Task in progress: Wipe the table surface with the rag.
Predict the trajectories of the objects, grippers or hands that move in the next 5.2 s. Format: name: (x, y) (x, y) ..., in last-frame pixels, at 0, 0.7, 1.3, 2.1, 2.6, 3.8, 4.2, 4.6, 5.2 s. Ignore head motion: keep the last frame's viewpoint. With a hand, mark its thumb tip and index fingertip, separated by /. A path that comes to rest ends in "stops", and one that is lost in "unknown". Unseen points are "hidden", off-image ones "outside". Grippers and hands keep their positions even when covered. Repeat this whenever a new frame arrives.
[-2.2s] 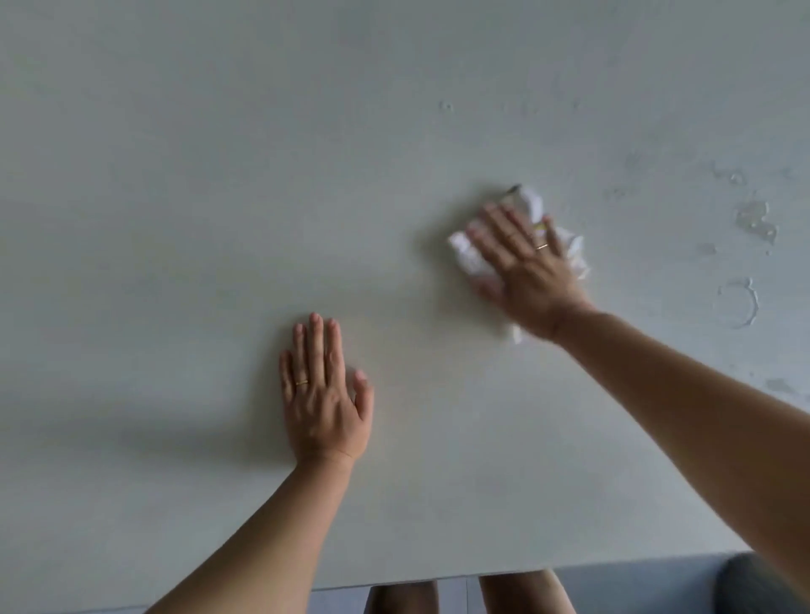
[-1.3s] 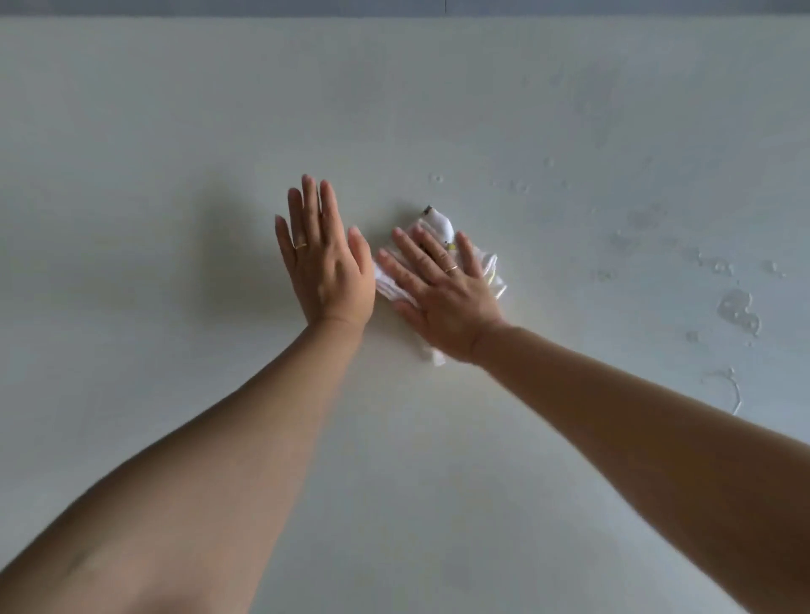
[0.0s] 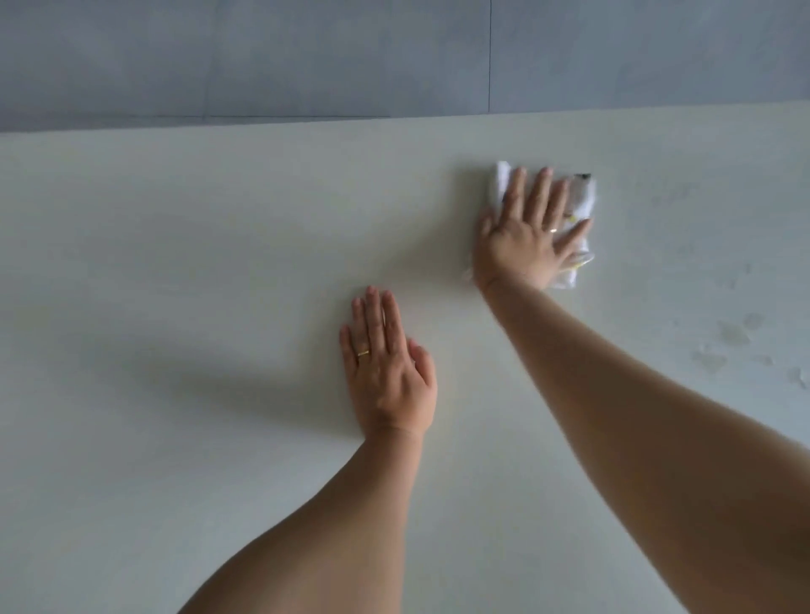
white patterned rag: (537, 224) (437, 186) (568, 176) (689, 210) (681, 283) (642, 441) (693, 493) (769, 551) outside
left hand: (405, 343)/(380, 299) (406, 345)/(380, 301) (406, 342)/(381, 300) (406, 343)/(377, 299) (403, 343)/(376, 299) (415, 360)/(382, 311) (561, 504)/(537, 446) stops
right hand: (489, 210)/(518, 169) (399, 202)/(388, 156) (532, 186)/(529, 139) (643, 197)/(691, 157) (630, 270)/(682, 232) (592, 457)/(604, 396) (639, 478)/(678, 431) (718, 536)/(748, 482) outside/(690, 587)

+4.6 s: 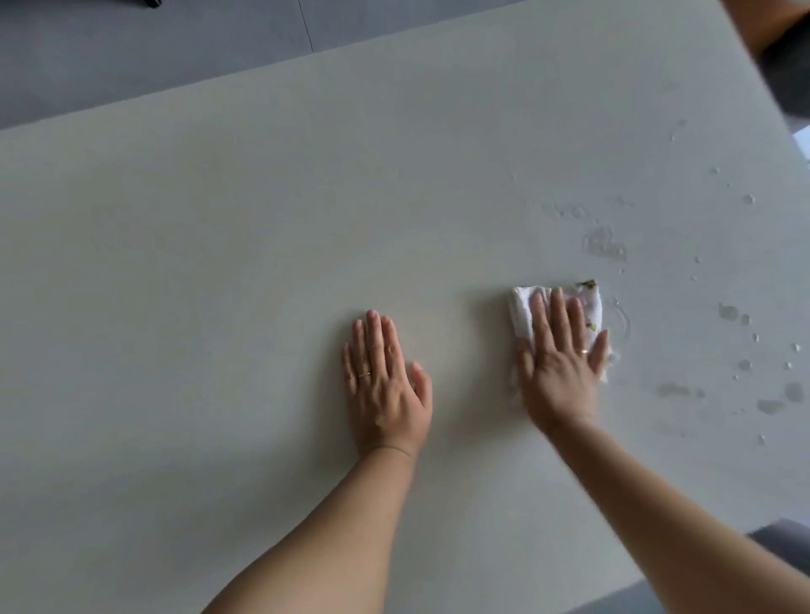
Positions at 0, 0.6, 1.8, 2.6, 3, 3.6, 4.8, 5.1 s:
white patterned rag: (561, 335) (543, 431) (615, 538) (653, 504) (722, 433) (667, 369) (566, 283) (591, 228)
left hand: (410, 366)/(381, 324) (410, 365)/(380, 323) (491, 453)/(443, 420) (489, 454)/(442, 422) (514, 401)/(465, 363) (515, 335)/(473, 302) (509, 338)/(472, 304) (507, 341)/(470, 304)
right hand: (526, 339)/(540, 294) (500, 439)/(521, 388) (600, 586)/(579, 529) (599, 499)/(617, 444) (677, 437)/(683, 386) (614, 376)/(622, 326) (539, 308)/(515, 267) (549, 223)/(573, 181)

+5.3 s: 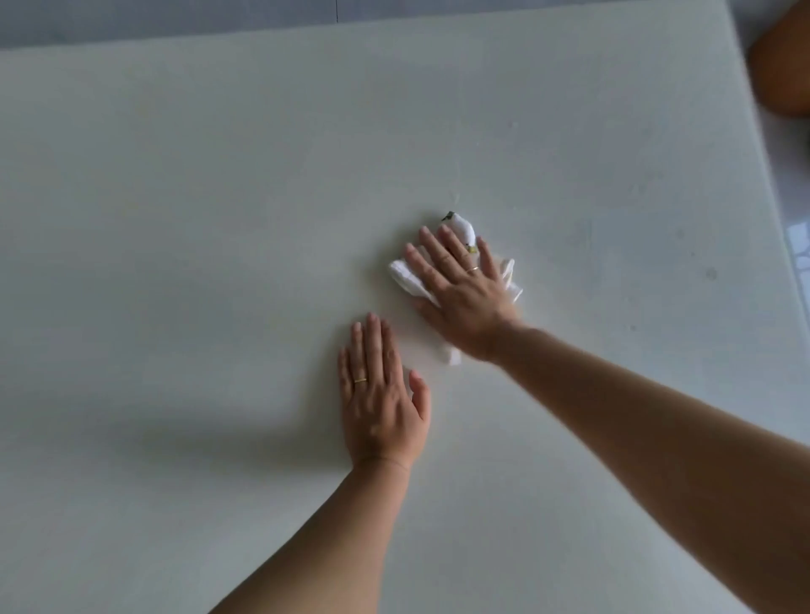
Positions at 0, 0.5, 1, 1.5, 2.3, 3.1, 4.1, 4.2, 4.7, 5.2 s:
white patterned rag: (456, 279) (430, 260) (450, 203) (448, 158) (531, 53) (488, 81) (572, 231) (613, 228) (615, 300) (625, 367)
left hand: (406, 373)/(379, 327) (405, 373)/(376, 327) (395, 183)/(371, 146) (399, 178)/(370, 150) (396, 185)/(370, 148) (395, 184)/(369, 148) (459, 260)/(422, 224) (492, 307)/(456, 267) (496, 335)/(466, 295) (499, 338)/(468, 297)
right hand: (417, 296)/(411, 245) (389, 278)/(385, 228) (407, 205)/(409, 164) (412, 165)/(416, 116) (496, 46)/(505, 11) (453, 82)/(458, 39) (537, 251)/(537, 201) (578, 245)/(577, 200) (586, 322)/(575, 277) (592, 387)/(588, 336)

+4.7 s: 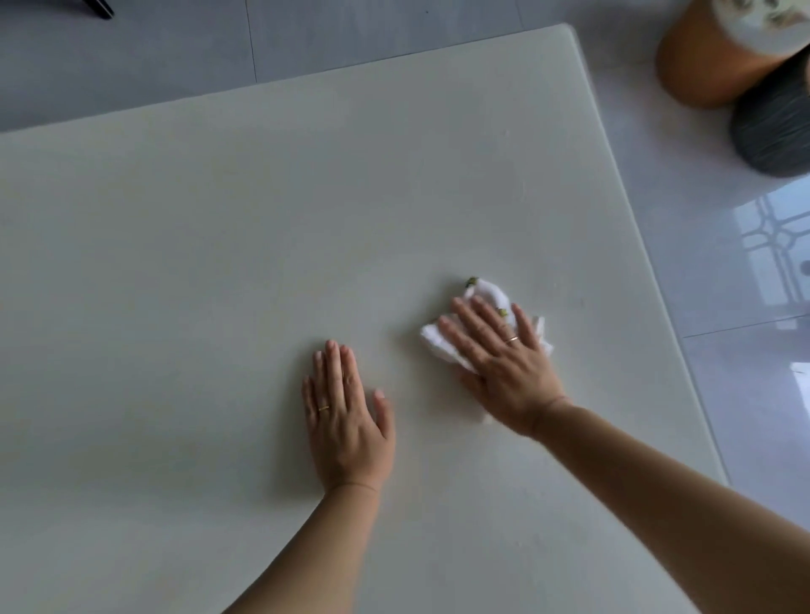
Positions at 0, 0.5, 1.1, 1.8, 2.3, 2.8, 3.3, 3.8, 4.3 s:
white patterned rag: (487, 339) (501, 406) (555, 465) (597, 574) (702, 595) (725, 549) (681, 470) (662, 408) (644, 340)
left hand: (371, 389)/(341, 350) (373, 392)/(343, 352) (373, 393)/(341, 350) (411, 412)/(368, 374) (509, 475)/(470, 427) (508, 477)/(470, 426) (504, 476)/(468, 429) (504, 478)/(467, 430) (499, 413)/(465, 366)
right hand: (461, 364)/(449, 319) (473, 429)/(465, 378) (520, 483)/(515, 430) (545, 575)/(566, 518) (643, 588)/(663, 529) (677, 538)/(696, 484) (634, 458)/(672, 416) (620, 399)/(650, 355) (605, 344)/(618, 297)

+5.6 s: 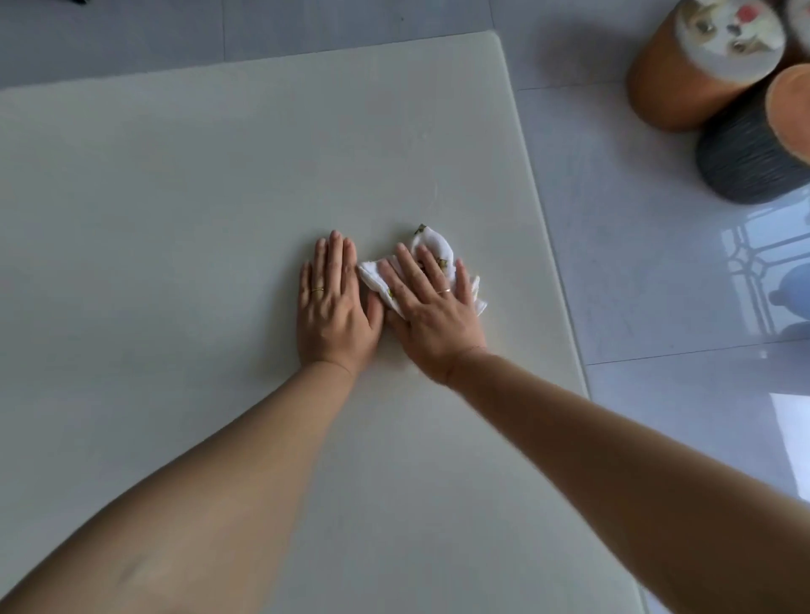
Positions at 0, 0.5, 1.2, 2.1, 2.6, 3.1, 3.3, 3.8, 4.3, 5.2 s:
white patterned rag: (423, 287) (431, 240) (513, 149) (435, 94) (375, 97) (499, 106) (507, 152) (529, 267) (556, 397) outside
left hand: (370, 289)/(342, 246) (374, 287)/(343, 246) (365, 180)/(335, 138) (363, 181)/(335, 145) (362, 182)/(338, 149) (362, 185)/(338, 147) (362, 184)/(338, 146) (430, 295)/(399, 254) (465, 413)/(434, 365) outside/(555, 588)
right hand: (389, 308)/(381, 264) (400, 264)/(390, 216) (484, 147)/(495, 106) (408, 107)/(400, 66) (355, 116)/(338, 73) (467, 109)/(481, 69) (473, 158)/(486, 115) (493, 280)/(507, 230) (513, 411)/(533, 358) outside

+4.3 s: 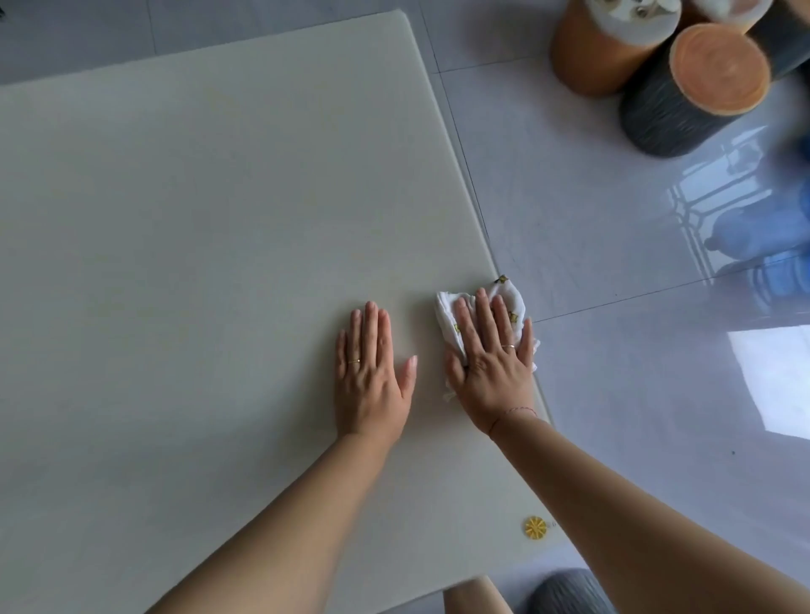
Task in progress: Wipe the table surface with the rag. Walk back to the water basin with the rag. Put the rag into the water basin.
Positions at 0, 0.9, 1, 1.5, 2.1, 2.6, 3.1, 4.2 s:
white patterned rag: (486, 330) (548, 539) (546, 534) outside hidden hidden outside outside
left hand: (408, 356)/(378, 319) (534, 539)/(502, 494) (524, 529)/(502, 505) outside unknown
right hand: (451, 349)/(463, 299) (549, 556)/(598, 514) (566, 545)/(590, 511) outside unknown

